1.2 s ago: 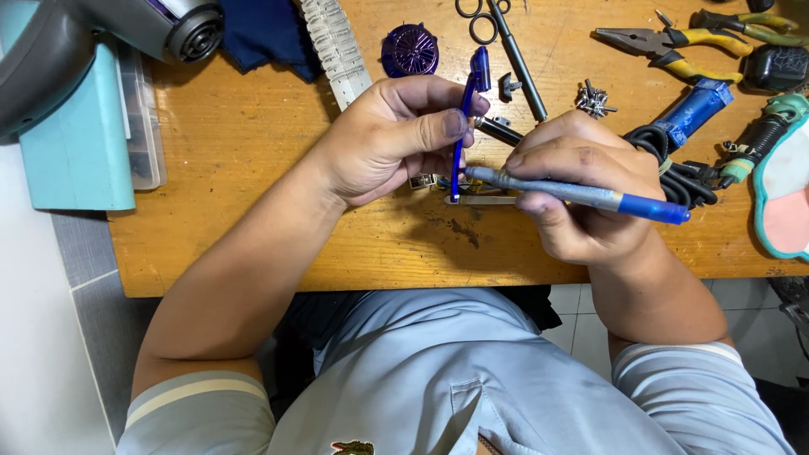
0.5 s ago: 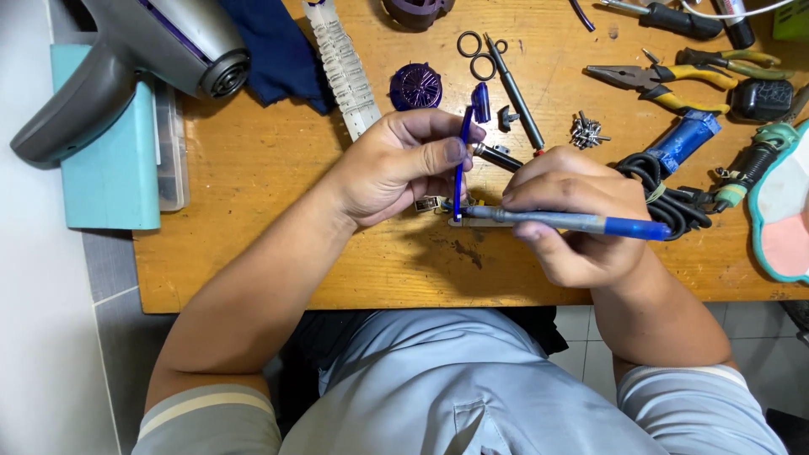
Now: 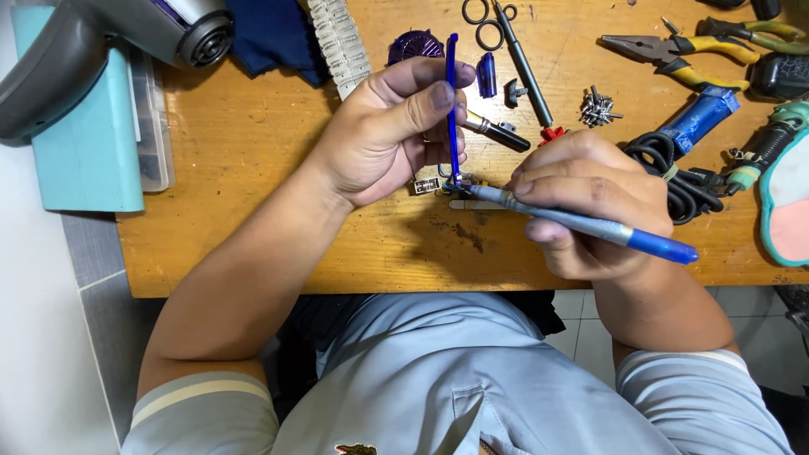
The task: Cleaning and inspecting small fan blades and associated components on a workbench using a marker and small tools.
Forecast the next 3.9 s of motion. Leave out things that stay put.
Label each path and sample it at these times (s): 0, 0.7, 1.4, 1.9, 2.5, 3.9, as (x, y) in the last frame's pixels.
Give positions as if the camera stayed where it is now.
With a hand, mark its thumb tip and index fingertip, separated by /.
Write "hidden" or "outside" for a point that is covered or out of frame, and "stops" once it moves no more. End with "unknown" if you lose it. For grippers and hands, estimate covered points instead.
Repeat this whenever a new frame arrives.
blue and silver marker: (579, 222) (570, 220) (572, 220) (601, 202) stops
thin curved blue-purple part: (451, 107) (453, 109) (454, 109) (463, 137) (469, 163) (465, 168)
left hand: (447, 97)/(467, 78) (451, 98)/(470, 78) (451, 99)/(471, 78) (462, 124)/(482, 104) (470, 152)/(497, 136) (465, 155)/(496, 138)
right hand: (534, 225)/(520, 194) (525, 223)/(513, 191) (526, 219)/(516, 190) (557, 199)/(550, 166) (545, 195)/(541, 162) (545, 196)/(541, 164)

